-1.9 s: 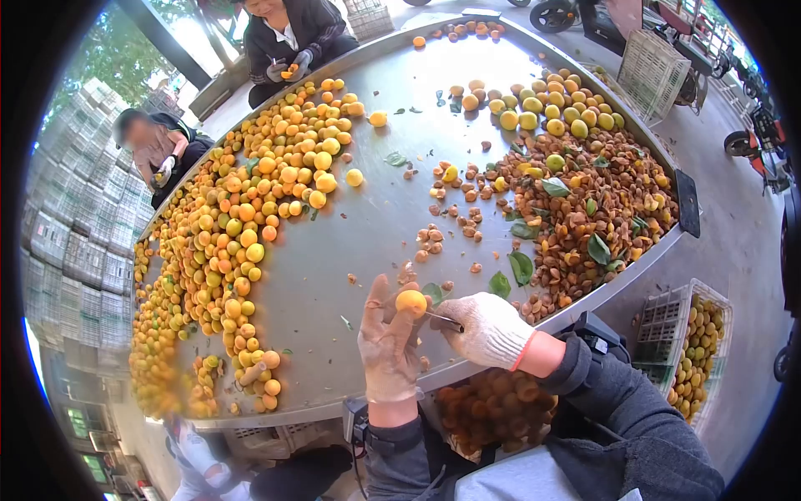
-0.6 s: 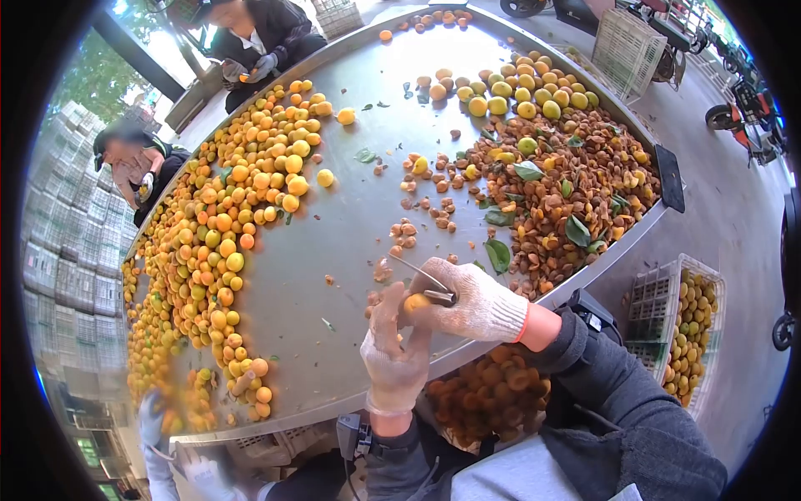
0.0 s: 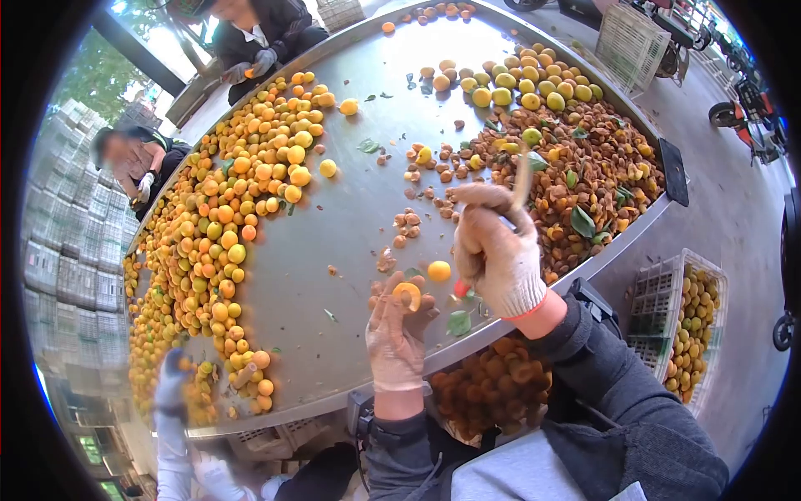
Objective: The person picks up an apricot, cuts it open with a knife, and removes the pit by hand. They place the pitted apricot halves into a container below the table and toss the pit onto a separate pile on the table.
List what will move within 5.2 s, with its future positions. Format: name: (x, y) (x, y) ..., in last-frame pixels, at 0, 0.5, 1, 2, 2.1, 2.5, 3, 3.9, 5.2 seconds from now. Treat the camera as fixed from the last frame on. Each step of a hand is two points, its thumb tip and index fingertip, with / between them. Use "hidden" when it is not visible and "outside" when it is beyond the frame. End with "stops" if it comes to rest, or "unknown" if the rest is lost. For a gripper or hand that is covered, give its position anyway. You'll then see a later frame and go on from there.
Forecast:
red-handled curved knife: (503, 225) (512, 247) (499, 224) (519, 211) (519, 212) (508, 226) (435, 295) (423, 318) (420, 304)
orange apricot: (407, 297) (440, 293) (443, 295) (472, 336) (497, 360) hidden hidden hidden hidden
orange apricot: (262, 359) (262, 359) (262, 359) (262, 359) (262, 359) (245, 351) (368, 294) (389, 304) (402, 297)
left hand: (390, 297)/(396, 276) (437, 292)/(426, 273) (433, 289)/(434, 273) (491, 348)/(473, 305) (437, 345)/(411, 304) (266, 352)/(261, 348) (356, 305)/(347, 274) (410, 310)/(383, 276) (423, 301)/(369, 266)
right hand: (469, 215)/(458, 198) (467, 236)/(458, 219) (475, 209)/(472, 195) (502, 183)/(495, 170) (504, 186)/(495, 172) (490, 202)/(479, 189) (423, 318)/(413, 315) (414, 323)/(412, 315) (415, 335)/(409, 342)

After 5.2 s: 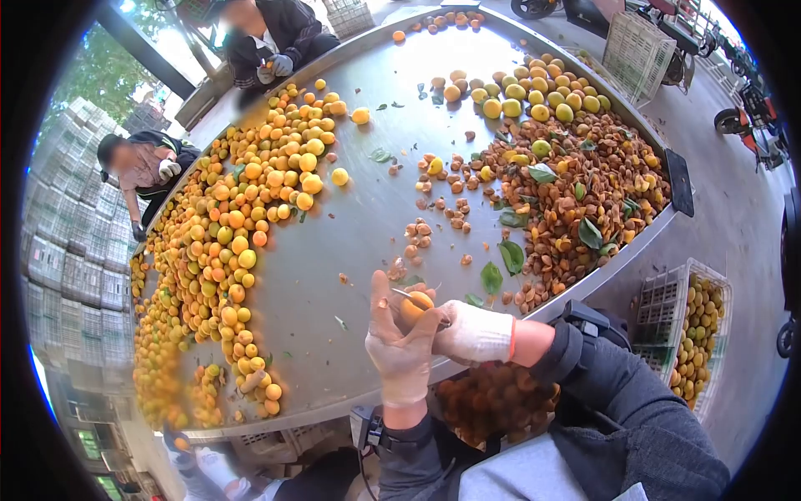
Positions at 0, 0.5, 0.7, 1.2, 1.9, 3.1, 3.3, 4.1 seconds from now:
red-handled curved knife: (432, 313) (463, 288) (455, 285) (469, 264) (488, 265) (516, 234) (502, 245) (440, 301)
orange apricot: (416, 307) (405, 308) (402, 308) (394, 309) hidden (442, 308) (462, 304) hidden
left hand: (435, 311)/(383, 275) (452, 311)/(411, 273) (446, 303)/(415, 277) (360, 303)/(378, 279) (438, 301)/(434, 284) (397, 287)/(423, 277) (419, 289)/(443, 278) (414, 301)/(417, 286)
right hand: (426, 344)/(420, 350) (438, 304)/(439, 288) (427, 294)/(426, 284) (439, 261)/(437, 257) (450, 261)/(443, 248) (483, 226)/(483, 213) (475, 231)/(474, 220) (447, 306)/(437, 299)

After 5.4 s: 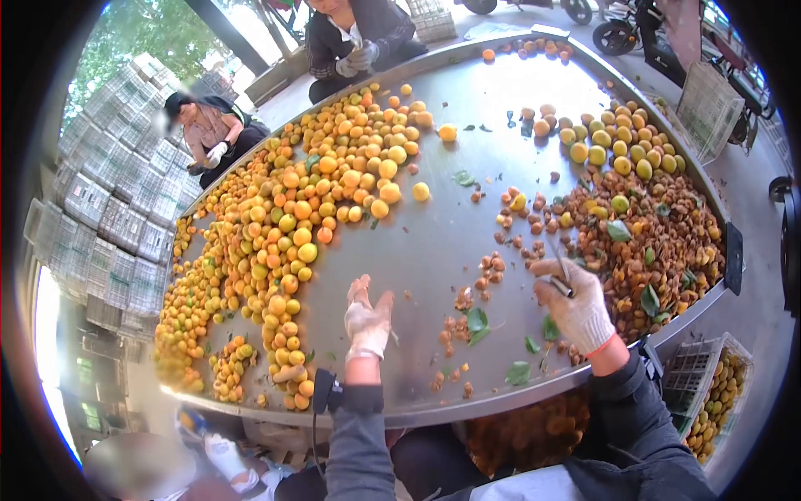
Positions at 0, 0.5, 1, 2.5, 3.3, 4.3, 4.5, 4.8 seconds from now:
red-handled curved knife: (562, 283) (487, 294) (356, 322) (690, 417) (731, 369) hidden (735, 440) (712, 466)
left hand: (389, 298)/(364, 278) (506, 332)/(494, 301) (372, 329)/(379, 314) (592, 446)/(584, 416) (520, 398)/(506, 381) (531, 426)/(507, 416) (516, 398)/(497, 387) (517, 419)/(490, 408)
right hand: (539, 288)/(536, 272) (518, 294)/(509, 278) (394, 192)/(407, 176) (691, 424)/(679, 410) (743, 351)/(736, 346) unknown

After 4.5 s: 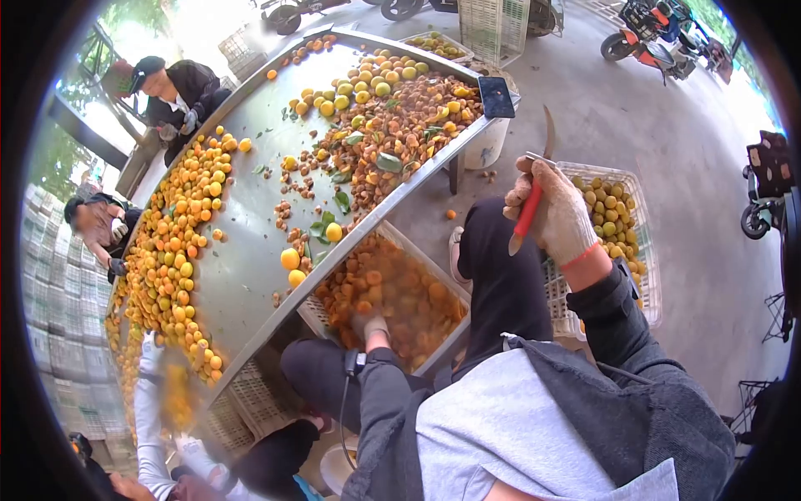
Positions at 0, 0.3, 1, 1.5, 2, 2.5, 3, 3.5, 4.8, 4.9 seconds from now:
red-handled curved knife: (536, 185) (500, 213) (376, 180) (284, 180) (283, 242) (280, 253) (272, 251) (256, 232) (263, 207) (266, 208)
yellow-orange apricot: (297, 278) (297, 278) (297, 278) (294, 265) (257, 244) (258, 249) (261, 246) hidden (281, 269) (285, 274)
large yellow-orange apricot: (290, 258) (290, 258) (290, 258) (290, 258) (274, 243) (273, 247) hidden hidden hidden hidden
left hand: (387, 312)/(370, 313) (354, 306)/(333, 310) (254, 318)/(246, 312) (299, 269)/(291, 269) (253, 251)/(254, 237) (260, 253)/(255, 245) (265, 247)/(255, 238) (276, 251)/(260, 236) (263, 263)/(274, 260) (272, 262)/(280, 259)
right hand: (541, 163)/(522, 166) (503, 180)/(478, 188) (371, 168)/(364, 199) (282, 177)/(281, 196) (279, 249)/(283, 241) (279, 260)/(283, 251) (271, 266)/(285, 269) (251, 249)/(257, 237) (250, 213)/(247, 206) (255, 211)/(253, 206)

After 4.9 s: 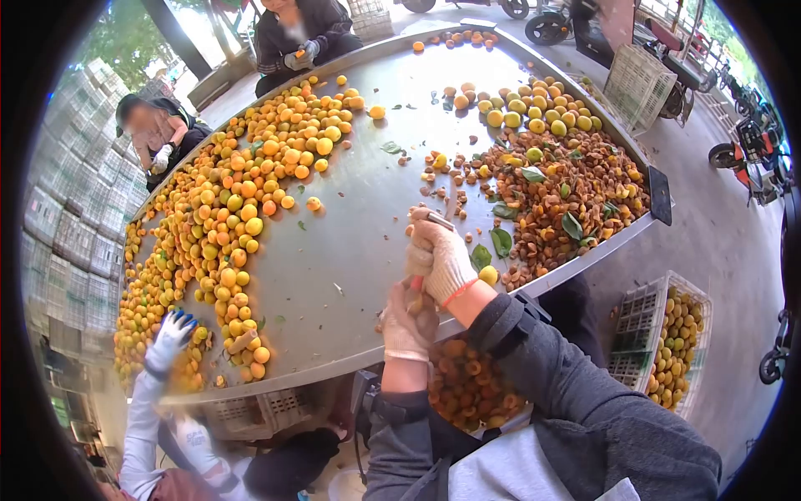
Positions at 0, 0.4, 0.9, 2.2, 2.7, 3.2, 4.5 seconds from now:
red-handled curved knife: (438, 225) (472, 199) (419, 246) (446, 278) (449, 307) (445, 299) (450, 252)
yellow-orange apricot: (414, 304) (358, 288) hidden hidden hidden hidden hidden
large yellow-orange apricot: hidden (423, 278) (408, 253) (413, 284) (399, 288) (416, 288) hidden
left hand: (404, 285)/(410, 282) (375, 276)/(358, 266) (389, 282)/(391, 276) (424, 304)/(401, 259) (392, 296)/(392, 262) (431, 298)/(410, 257) (447, 288)/(421, 257)
right hand: (419, 221)/(418, 213) (451, 209)/(448, 201) (417, 269)/(408, 244) (430, 296)/(425, 281) (441, 317)/(431, 308) (435, 307)/(425, 295) (425, 273)/(422, 263)

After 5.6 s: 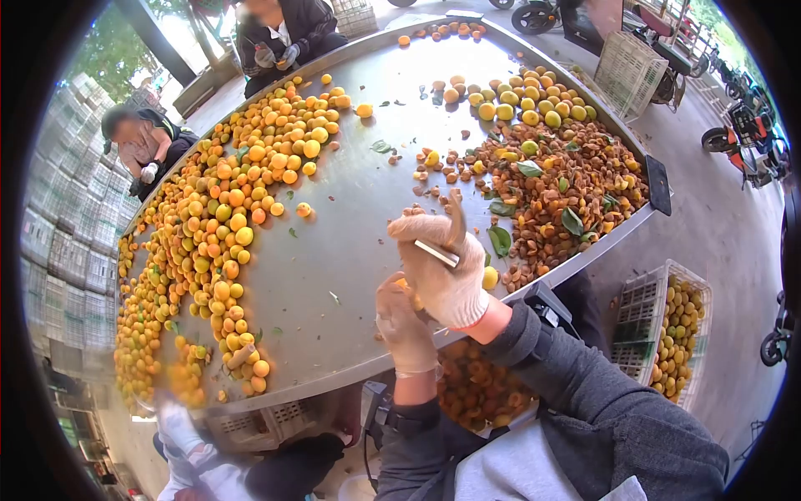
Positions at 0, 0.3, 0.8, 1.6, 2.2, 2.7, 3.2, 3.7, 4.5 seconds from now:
red-handled curved knife: (444, 250) (440, 221) (463, 209) (443, 232) (418, 255) (481, 220) (484, 262) (449, 260) (436, 319)
large yellow-orange apricot: (408, 292) (407, 296) (398, 291) (407, 305) (385, 290) (409, 292) hidden hidden hidden
yellow apricot: (489, 278) (489, 278) (489, 278) (489, 278) (489, 278) (489, 278) (486, 267) (422, 283) (396, 300)
left hand: (400, 284)/(407, 277) (382, 290)/(393, 281) (373, 283)/(390, 269) (375, 287)/(391, 284) (357, 280)/(379, 275) (385, 280)/(409, 272) (394, 279)/(412, 268) (415, 280)/(425, 265) (365, 308)/(390, 282)
right hand: (409, 243)/(398, 227) (411, 218)/(407, 204) (427, 203)/(426, 186) (412, 232)/(407, 219) (401, 253)/(391, 251) (463, 226)/(460, 217) (478, 277)/(484, 259) (432, 289)/(428, 272) (425, 332)/(412, 318)

